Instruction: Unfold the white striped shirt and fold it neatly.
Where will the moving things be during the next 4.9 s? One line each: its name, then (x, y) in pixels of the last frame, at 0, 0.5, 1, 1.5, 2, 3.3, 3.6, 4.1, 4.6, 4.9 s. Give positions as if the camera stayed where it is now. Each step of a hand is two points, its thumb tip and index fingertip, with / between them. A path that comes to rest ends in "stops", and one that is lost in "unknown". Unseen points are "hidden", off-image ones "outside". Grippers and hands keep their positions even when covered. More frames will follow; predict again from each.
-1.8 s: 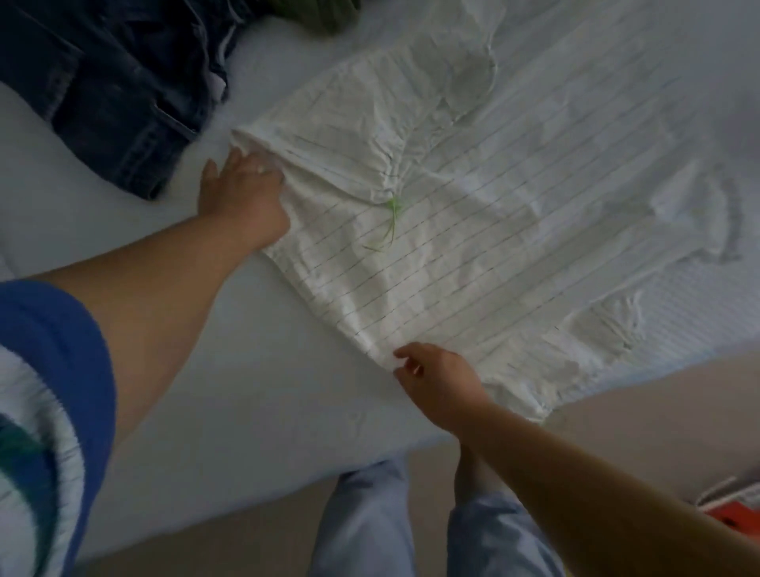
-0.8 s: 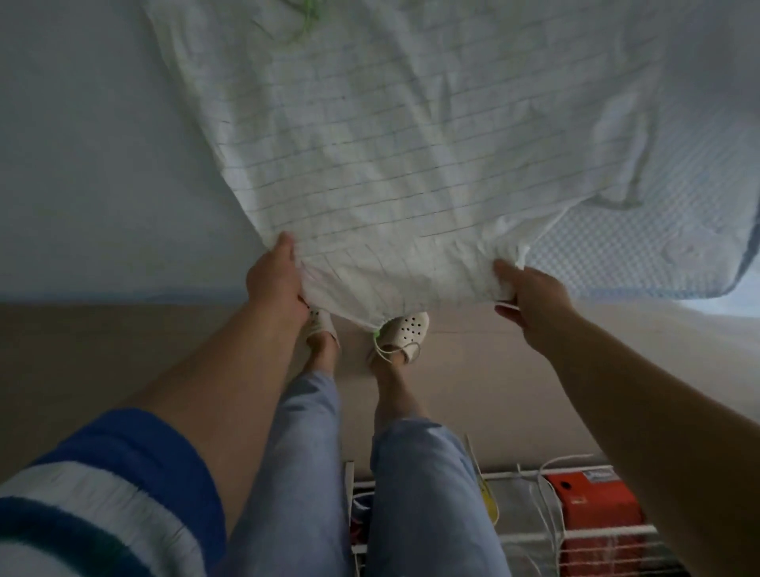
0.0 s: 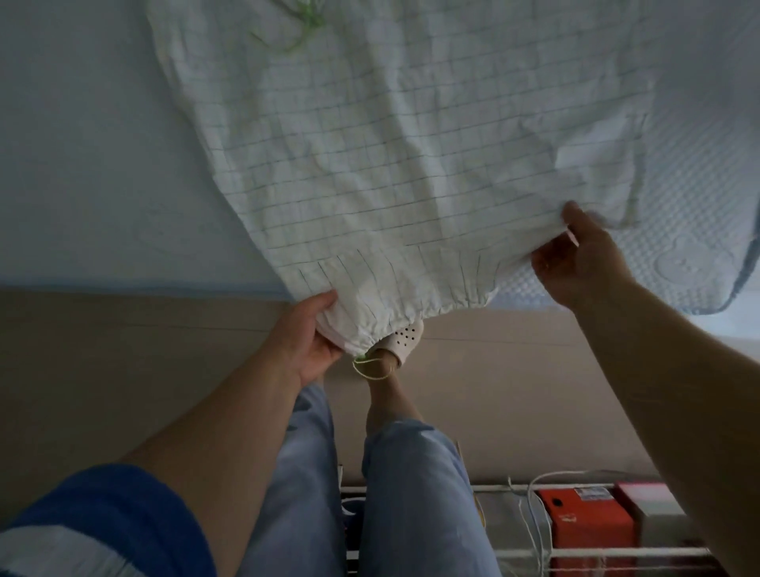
white striped shirt: (410, 131) (413, 139) (421, 112) (414, 67) (431, 102) outside outside outside outside outside
left hand: (339, 292)/(350, 294) (320, 280)/(331, 279) (316, 265)/(338, 266) (306, 222)/(329, 224) (304, 282)/(315, 281) (252, 90)/(231, 60) (264, 80)/(256, 81) (189, 62)/(183, 54) (194, 124)/(192, 129) (166, 106)/(197, 142)
right hand: (553, 205)/(548, 211) (642, 198)/(648, 203) (669, 227)/(665, 218) (704, 167)/(709, 151) (647, 243)/(652, 238) (460, 52)/outside (425, 9)/(439, 24) outside (308, 170)/(279, 102) (322, 156)/(286, 122)

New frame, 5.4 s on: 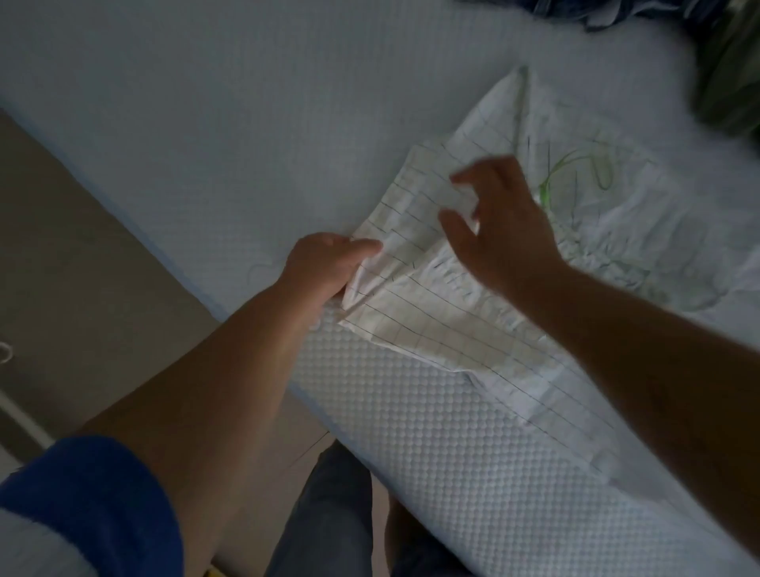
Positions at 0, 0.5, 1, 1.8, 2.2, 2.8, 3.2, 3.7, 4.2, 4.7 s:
white striped shirt: (600, 309) (586, 291) (572, 296) (572, 273) (600, 276) (598, 280) (601, 278) (637, 265) (610, 289) (605, 294)
left hand: (381, 248)/(362, 267) (351, 251)/(359, 218) (442, 129)/(427, 134) (514, 139)/(503, 111) (528, 168)/(517, 180) (580, 123)/(516, 122) (724, 187)/(692, 109) outside (501, 229)/(523, 235) (670, 255)/(664, 233)
right hand: (438, 205)/(451, 173) (457, 126)/(431, 142) (516, 108)/(539, 65) (608, 159)/(631, 127) (629, 298)/(648, 289) (703, 234)/(700, 246) outside outside (640, 305)/(632, 300) (716, 285)/(732, 262)

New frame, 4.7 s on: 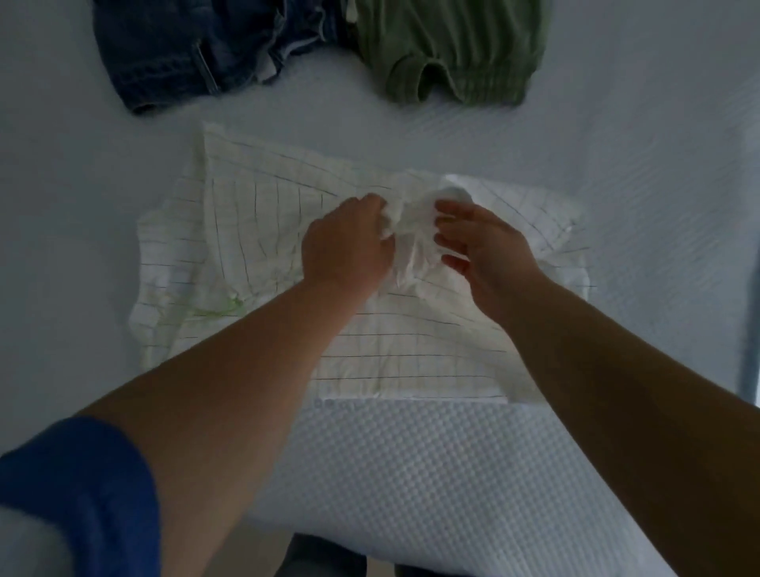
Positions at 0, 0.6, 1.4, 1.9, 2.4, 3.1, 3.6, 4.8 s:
white striped shirt: (368, 280) (395, 271) (403, 254) (407, 240) (396, 250) (390, 218) (397, 225) (396, 250)
left hand: (392, 224)/(383, 208) (415, 134)/(398, 157) (432, 12)/(410, 30) (461, 121)/(468, 88) (422, 156)/(415, 124) (510, 289)/(506, 248) (550, 261)/(542, 236) (342, 98)/(300, 61)
right hand: (435, 228)/(431, 206) (508, 271)/(525, 242) (597, 111)/(599, 121) (568, 152)/(576, 154) (577, 145)/(600, 114) (552, 268)/(560, 268) (563, 317)/(576, 309) (444, 57)/(443, 62)

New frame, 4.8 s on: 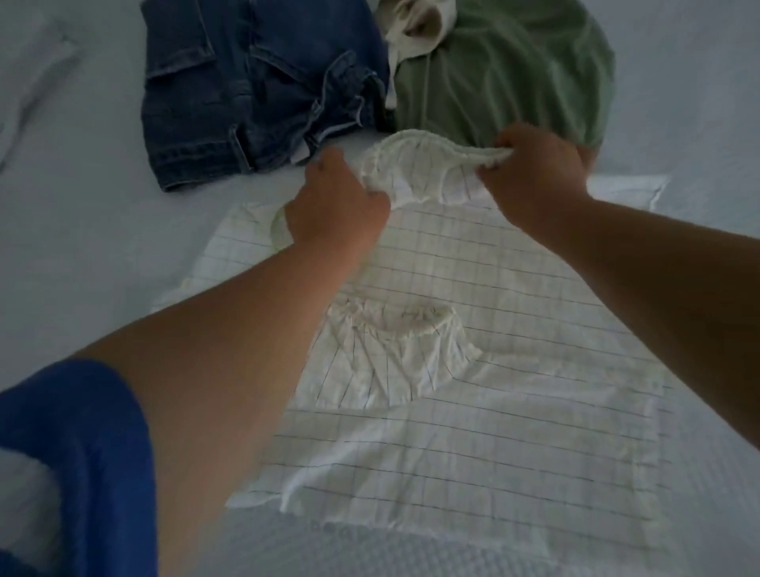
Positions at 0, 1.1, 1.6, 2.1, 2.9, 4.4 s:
white striped shirt: (422, 351) (384, 392) (393, 398) (413, 408) (396, 395) (306, 368)
left hand: (374, 186)/(334, 147) (374, 463)/(371, 400) (429, 492)/(435, 436) (450, 463)/(445, 442) (258, 240)/(246, 256) (197, 287)/(203, 249)
right hand: (489, 151)/(487, 156) (491, 334)/(518, 324) (628, 476)/(624, 472) (650, 413)/(663, 401) (348, 332)/(365, 286) (204, 391)/(234, 322)

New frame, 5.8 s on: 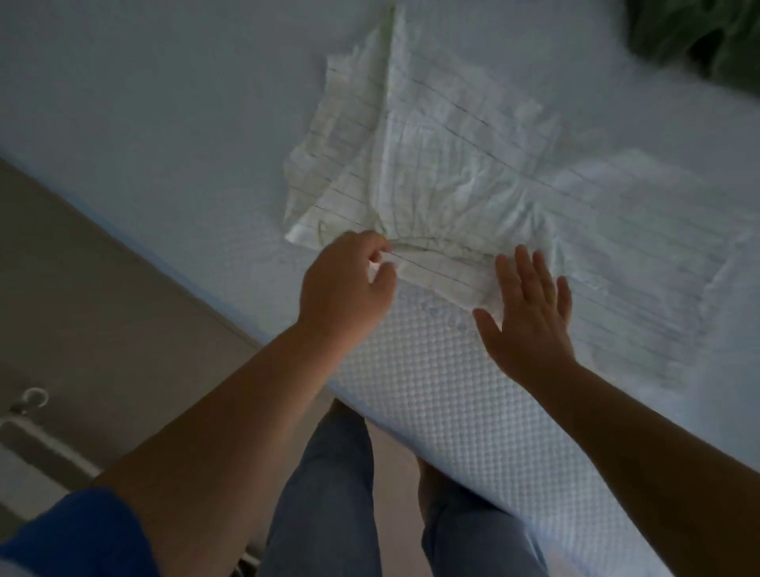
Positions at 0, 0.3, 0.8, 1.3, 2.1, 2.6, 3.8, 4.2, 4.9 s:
white striped shirt: (505, 208) (520, 217) (567, 230) (567, 230) (567, 230) (557, 222) (424, 128) (422, 152) (419, 140)
left hand: (392, 264)/(393, 249) (511, 308)/(523, 256) (566, 297)/(561, 253) (602, 283)/(582, 242) (644, 239)/(651, 172) (599, 270)/(614, 222) (374, 82)/(357, 123) (343, 126)/(332, 84) (434, 150)/(433, 87)
right hand: (480, 309)/(507, 253) (552, 369)/(579, 317) (631, 356)/(651, 313) (690, 291)/(732, 258) (678, 239)/(717, 206) (692, 285)/(695, 299) (335, 81)/(374, 65) (360, 212)/(365, 189) (451, 201)/(491, 158)

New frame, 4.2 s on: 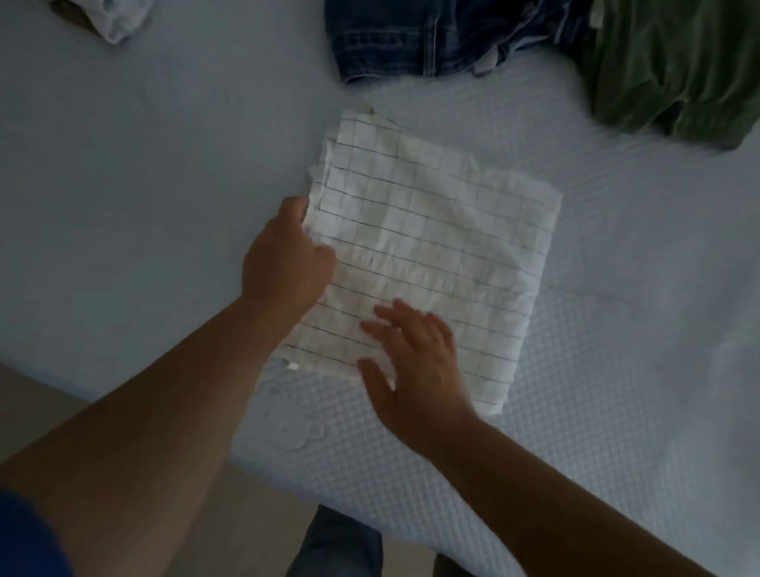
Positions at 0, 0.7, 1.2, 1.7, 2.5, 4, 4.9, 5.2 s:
white striped shirt: (416, 262) (413, 255) (413, 255) (413, 255) (460, 219) (512, 280) (520, 283) (510, 280)
left hand: (324, 240)/(304, 196) (428, 257)/(416, 191) (395, 196)/(382, 152) (313, 344)/(317, 356) (262, 317)/(271, 316) (408, 345)/(384, 373) (483, 278)/(479, 292) (523, 284)/(521, 272)
right hand: (363, 349)/(361, 311) (455, 308)/(486, 252) (419, 382)/(453, 316) (340, 370)/(376, 282) (491, 291)/(484, 280) (583, 366)/(594, 350) (573, 297)/(560, 296) (576, 231)/(549, 215)

